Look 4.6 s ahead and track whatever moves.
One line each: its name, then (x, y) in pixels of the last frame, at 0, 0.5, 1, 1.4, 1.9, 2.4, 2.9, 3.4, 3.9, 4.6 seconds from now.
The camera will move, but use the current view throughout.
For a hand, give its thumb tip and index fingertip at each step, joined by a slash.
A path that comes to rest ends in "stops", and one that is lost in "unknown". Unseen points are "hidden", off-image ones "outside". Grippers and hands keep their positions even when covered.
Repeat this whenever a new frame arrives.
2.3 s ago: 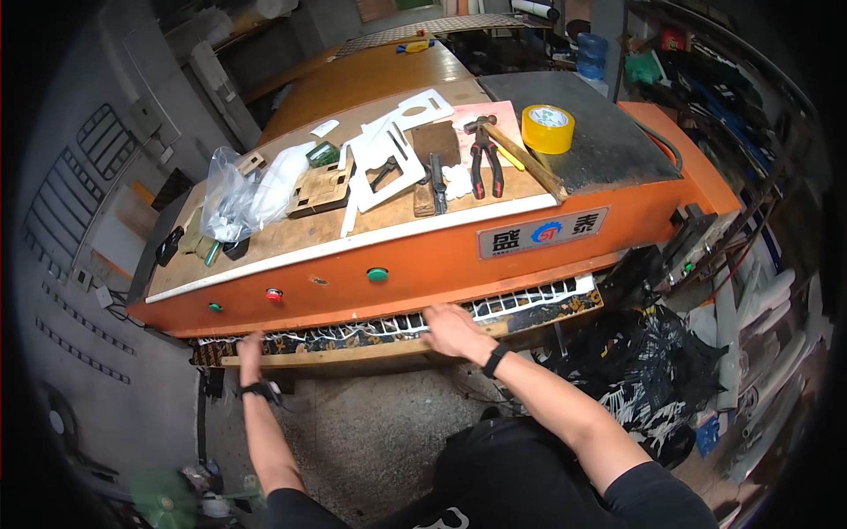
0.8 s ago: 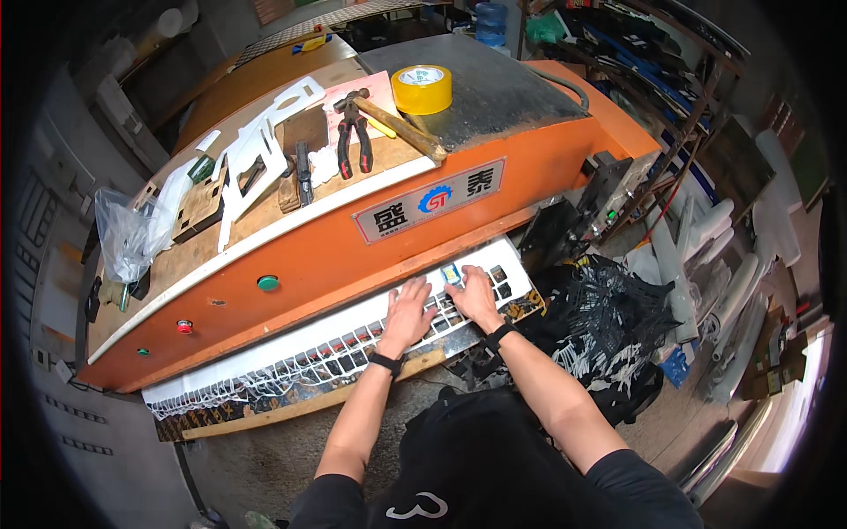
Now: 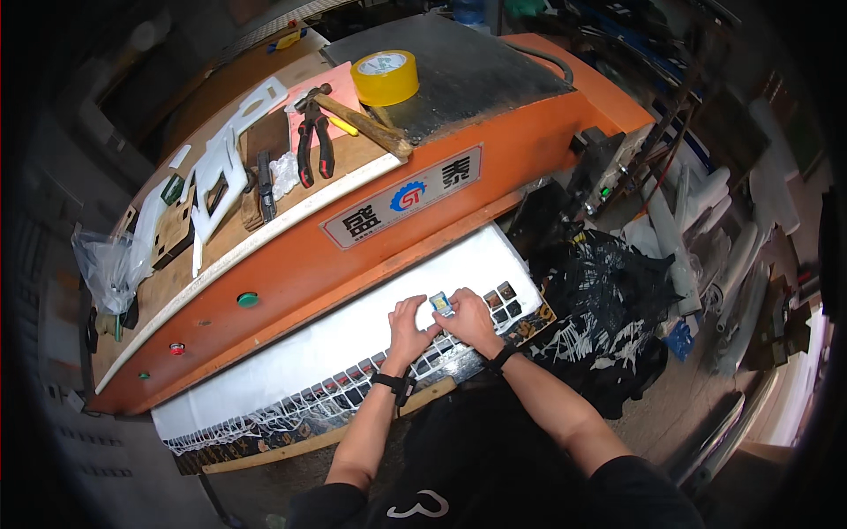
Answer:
small blue and yellow cutting die: (441, 304) (440, 312) (435, 302) (422, 277) stops
sliding cutting board with wooden edge: (371, 407) (424, 384) (426, 374) (429, 374) (416, 364) (353, 366) (277, 397) (277, 397) (307, 374) (347, 383)
white sheet with grid of cutouts: (351, 354) (351, 354) (351, 354) (364, 327) (373, 313) (332, 338) (259, 376) (259, 376) (299, 350) (329, 350)
left hand: (438, 328)/(426, 298) (441, 329)/(432, 306) (439, 323)/(418, 290) (408, 350)/(397, 336) (402, 355)/(394, 338) (312, 383)/(292, 374) (135, 387)/(146, 378) (168, 367)/(183, 372) (374, 362)/(345, 343) (393, 320)/(387, 302)
right hand: (434, 313)/(452, 305) (487, 377)/(490, 350) (479, 366)/(480, 339) (465, 354)/(460, 324) (445, 362)/(441, 329) (403, 361)/(401, 344) (266, 342)/(261, 331) (257, 335)/(258, 322) (386, 353)/(380, 327) (413, 305)/(420, 294)

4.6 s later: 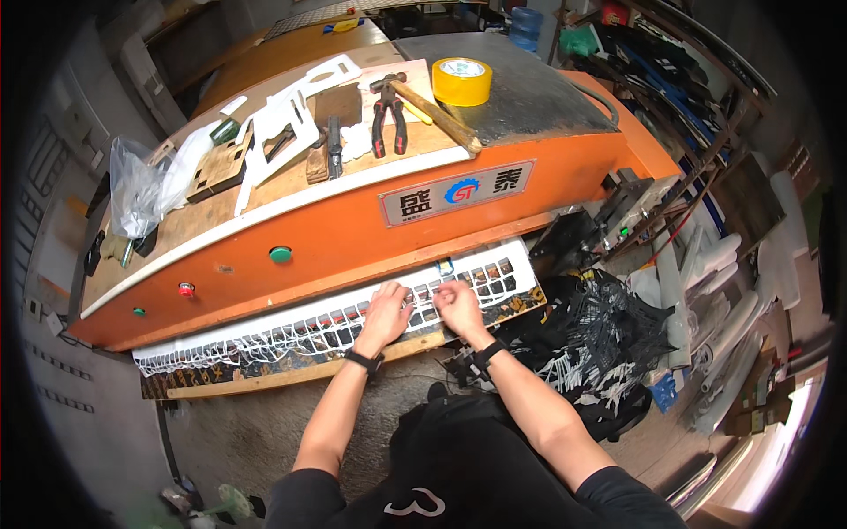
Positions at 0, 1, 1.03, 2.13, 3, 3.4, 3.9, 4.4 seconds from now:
small blue and yellow cutting die: (446, 267) (441, 299) (441, 300) (443, 287) hidden hidden hidden hidden
sliding cutting board with wooden edge: (355, 357) (364, 393) (364, 393) (371, 381) (303, 357) (270, 345) (296, 338) (305, 342)
white sheet with grid of cutouts: (344, 321) (348, 336) (348, 336) (368, 326) (285, 335) (241, 334) (241, 334) (282, 332)
left hand: (409, 308)/(407, 290) (436, 319)/(432, 290) (437, 320)/(433, 292) (437, 314)/(428, 283) (196, 327)/(176, 329) (125, 302)/(142, 305) (277, 344)/(263, 336) (318, 338)/(307, 334)
right hand: (431, 298)/(439, 289) (436, 312)/(454, 305) (437, 315)/(456, 307) (468, 358)/(474, 320) (376, 314)/(375, 298) (279, 287)/(278, 263) (404, 331)/(405, 303) (395, 335)/(411, 302)

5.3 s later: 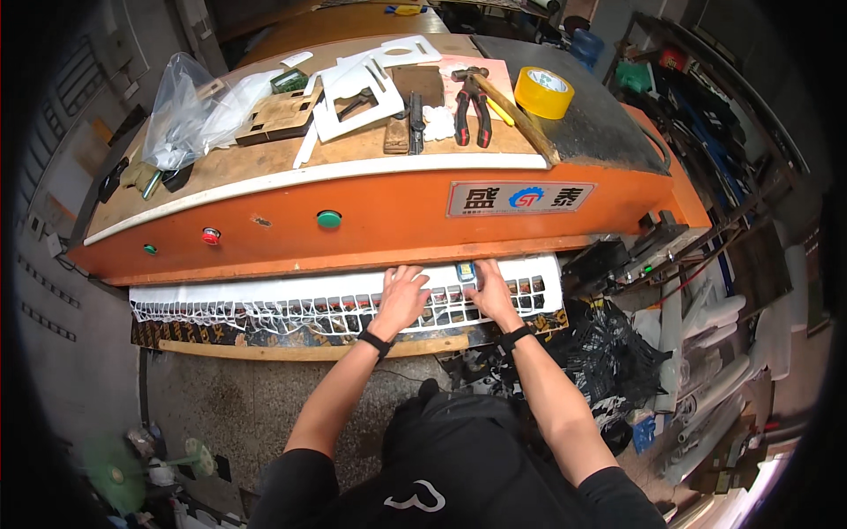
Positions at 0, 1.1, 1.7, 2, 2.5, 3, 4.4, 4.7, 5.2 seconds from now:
small blue and yellow cutting die: (466, 272) (471, 297) (485, 292) (479, 273) (479, 273) hidden hidden hidden (455, 273)
sliding cutting board with wooden edge: (347, 345) (372, 372) (379, 373) (377, 365) (375, 337) (317, 322) (314, 309) (332, 319) (359, 360)
white sheet with grid of cutouts: (344, 302) (360, 319) (360, 319) (359, 318) (358, 299) (312, 293) (309, 287) (329, 294) (334, 309)
left hand: (426, 293)/(426, 279) (450, 320)/(448, 287) (445, 321)/(443, 296) (444, 322)/(436, 280) (372, 320)/(358, 300) (222, 292)/(193, 285) (353, 495)/(354, 502) (305, 434)/(294, 423) (399, 324)/(403, 298)
right hand: (466, 290)/(476, 265) (475, 338)/(478, 316) (495, 369)/(493, 351) (498, 356)/(493, 343) (458, 358)/(465, 319) (430, 338)/(436, 301) (418, 326)/(440, 286) (419, 338)/(437, 302) (452, 289)/(473, 282)

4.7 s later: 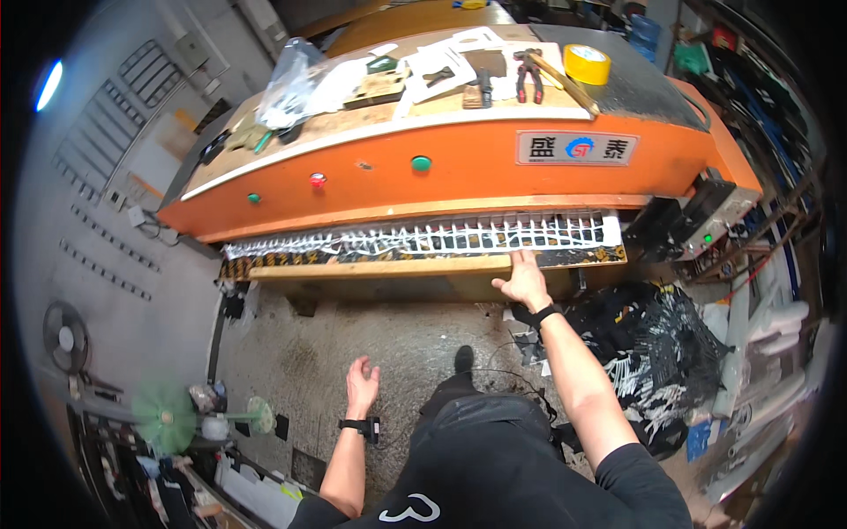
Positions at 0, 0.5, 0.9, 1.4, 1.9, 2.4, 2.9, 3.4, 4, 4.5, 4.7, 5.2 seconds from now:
small blue and yellow cutting die: hidden (527, 225) (535, 241) (514, 251) (509, 259) (508, 248) (508, 227) hidden hidden hidden hidden (510, 224)
sliding cutting board with wooden edge: (417, 262) (437, 300) (437, 300) (437, 300) (446, 321) (452, 308) (449, 281) (413, 255) (416, 240) (428, 249) (434, 255) (442, 277)
white sheet with grid of cutouts: (417, 239) (420, 251) (437, 252) (449, 262) (449, 262) (449, 262) (442, 245) (416, 237) (428, 232) (428, 232) (435, 235) (439, 244)
left hand: (376, 370)/(367, 360) (476, 265)/(481, 243) (500, 267)/(509, 250) (508, 268)/(508, 247) (502, 275)/(502, 254) (504, 263)/(502, 243) (489, 255)/(484, 223) (294, 215)/(275, 220) (374, 268)/(360, 245) (393, 265)/(388, 246) (399, 264)/(389, 254) (466, 258)/(472, 233)
right hand: (494, 282)/(512, 252) (525, 242)/(545, 238) (533, 249)/(544, 254) (503, 269)/(524, 265) (507, 312)/(513, 317) (510, 300)/(516, 305) (511, 274)/(515, 280) (445, 222)/(448, 218) (486, 253)/(493, 237) (477, 261)/(498, 241) (477, 272)/(497, 253) (507, 239)/(525, 234)

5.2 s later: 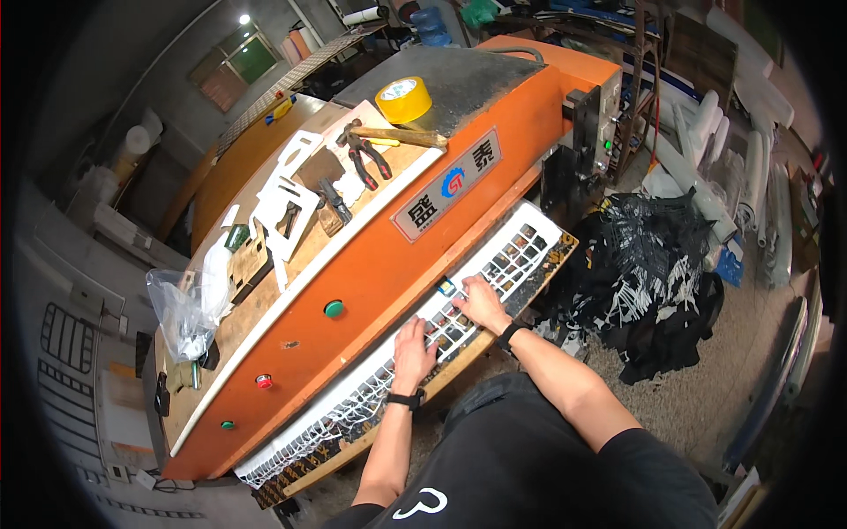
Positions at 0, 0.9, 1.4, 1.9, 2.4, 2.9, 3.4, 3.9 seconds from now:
small blue and yellow cutting die: (446, 287) (452, 317) (450, 324) (445, 314) hidden hidden hidden hidden
sliding cutting board with wooden edge: (430, 377) (443, 403) (454, 404) (451, 392) (424, 378) (390, 376) (384, 365) (400, 360)
white sheet with grid of cutouts: (404, 350) (412, 363) (412, 363) (420, 358) (404, 351) (386, 353) stops
left hand: (436, 344)/(423, 322) (460, 337)/(439, 315) (458, 334)/(440, 316) (455, 329)/(432, 309) (382, 367)/(373, 364) (233, 422)/(230, 431) (361, 396)/(358, 394) (382, 377)/(376, 377)
right hand: (454, 301)/(465, 285) (454, 333)/(469, 317) (513, 376)/(506, 357) (507, 367)/(499, 347) (470, 362)/(470, 333) (350, 334)/(356, 332) (425, 342)/(435, 328) (429, 344)/(437, 327)

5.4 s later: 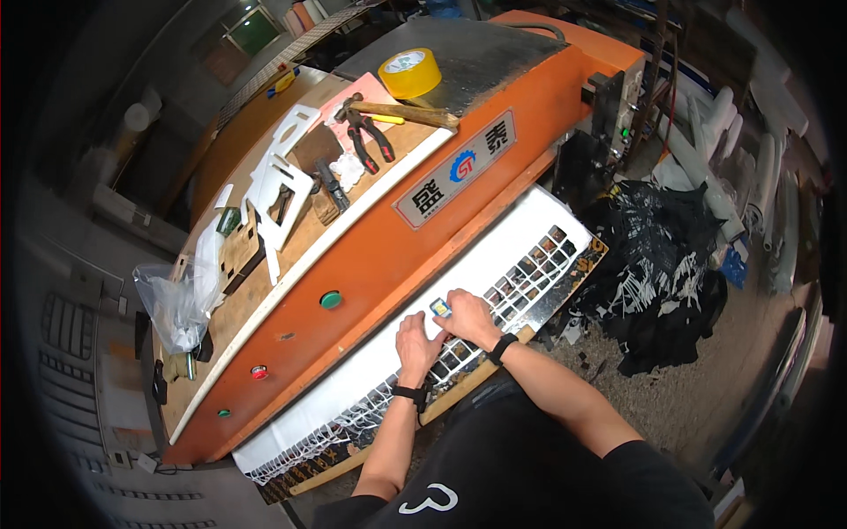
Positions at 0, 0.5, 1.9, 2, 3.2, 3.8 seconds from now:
small blue and yellow cutting die: (441, 308) (441, 315) hidden hidden hidden (429, 294)
sliding cutting board with wooden edge: (447, 393) (454, 393) (397, 365) (397, 365) (417, 347) (430, 368)
white sheet with grid of cutouts: (408, 350) (408, 350) (408, 350) (408, 350) (401, 326) (405, 336)
left hand: (443, 332)/(426, 317) (450, 326)/(431, 308) (251, 410)/(256, 408) (227, 413)/(233, 412) (412, 365)/(395, 355) (419, 343)/(403, 327)
right hand: (434, 319)/(452, 307) (514, 369)/(506, 347) (366, 344)/(366, 339) (352, 334)/(348, 330) (445, 337)/(450, 310) (437, 300)/(449, 299)

